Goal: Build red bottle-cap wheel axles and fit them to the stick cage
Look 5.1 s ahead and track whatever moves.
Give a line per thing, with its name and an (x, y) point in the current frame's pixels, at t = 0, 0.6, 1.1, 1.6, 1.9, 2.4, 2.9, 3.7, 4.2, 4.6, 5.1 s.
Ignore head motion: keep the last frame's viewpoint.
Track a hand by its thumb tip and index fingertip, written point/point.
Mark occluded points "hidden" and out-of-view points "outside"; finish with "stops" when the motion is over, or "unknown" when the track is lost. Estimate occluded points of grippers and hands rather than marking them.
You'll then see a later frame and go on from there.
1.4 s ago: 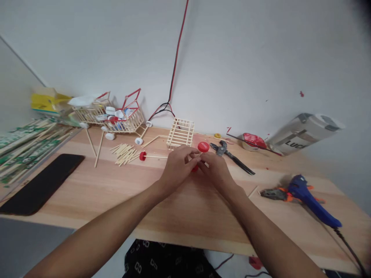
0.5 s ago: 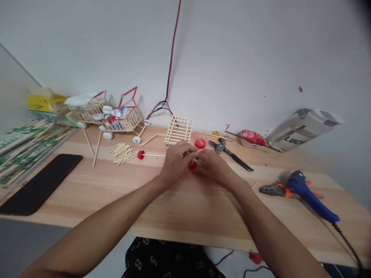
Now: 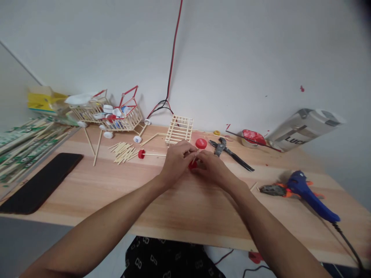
right hand: (194, 168)/(194, 164) (197, 163)/(195, 160) (196, 160)/(196, 164) stops

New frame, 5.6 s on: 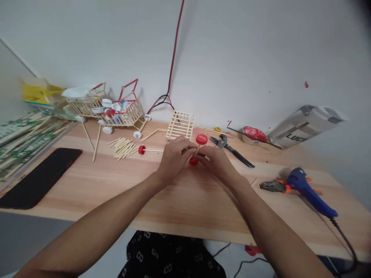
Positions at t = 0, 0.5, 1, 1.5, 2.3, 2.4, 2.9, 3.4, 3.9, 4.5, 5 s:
left hand: (195, 149)/(199, 150) (189, 145)/(193, 145) (187, 144)/(190, 145) (190, 150)/(194, 151) (195, 164)/(194, 162) stops

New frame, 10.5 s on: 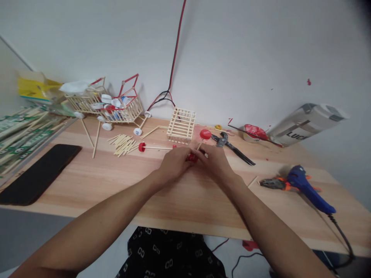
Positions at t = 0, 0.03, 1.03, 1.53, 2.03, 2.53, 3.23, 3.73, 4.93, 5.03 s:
stick axle with two red bottle-cap wheels: (199, 145) (199, 145) (199, 146) (199, 146) (200, 146) (200, 145) (200, 145) (202, 144) (206, 148) (207, 145)
left hand: (193, 162)/(194, 158) (193, 162)/(194, 158) (192, 162)/(194, 159) (192, 162)/(195, 158) (192, 162)/(194, 159) (192, 162)/(194, 159) (193, 162)/(194, 159) (192, 163)/(195, 158) (189, 144)/(192, 144) (190, 146)/(193, 145)
right hand: (193, 150)/(200, 158) (193, 150)/(200, 158) (193, 150)/(198, 158) (193, 150)/(200, 158) (192, 150)/(200, 159) (193, 150)/(200, 159) (193, 150)/(199, 159) (196, 149)/(199, 156) (201, 146)/(204, 159) (202, 144)/(204, 156)

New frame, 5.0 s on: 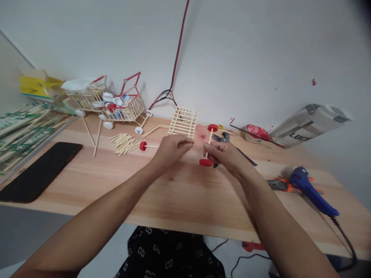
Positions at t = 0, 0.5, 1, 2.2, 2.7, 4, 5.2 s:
stick axle with two red bottle-cap wheels: (209, 145) (219, 136) (219, 137) (209, 142) (205, 145) stops
left hand: (192, 146)/(195, 145) (203, 153)/(207, 144) (203, 153)/(207, 143) (187, 148)/(198, 140) (189, 148)/(196, 145) (189, 147)/(195, 145) (189, 149)/(195, 150)
right hand: (204, 144)/(206, 157) (211, 137)/(208, 147) (209, 139)/(207, 149) (203, 148)/(201, 155) (200, 149)/(199, 157) stops

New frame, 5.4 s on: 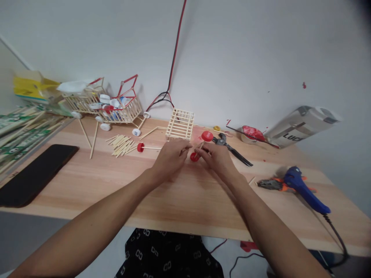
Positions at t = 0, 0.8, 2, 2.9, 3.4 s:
left hand: (187, 150)/(191, 152) (187, 149)/(192, 151) (186, 147)/(192, 147) (178, 139)/(189, 136) (183, 137)/(188, 139)

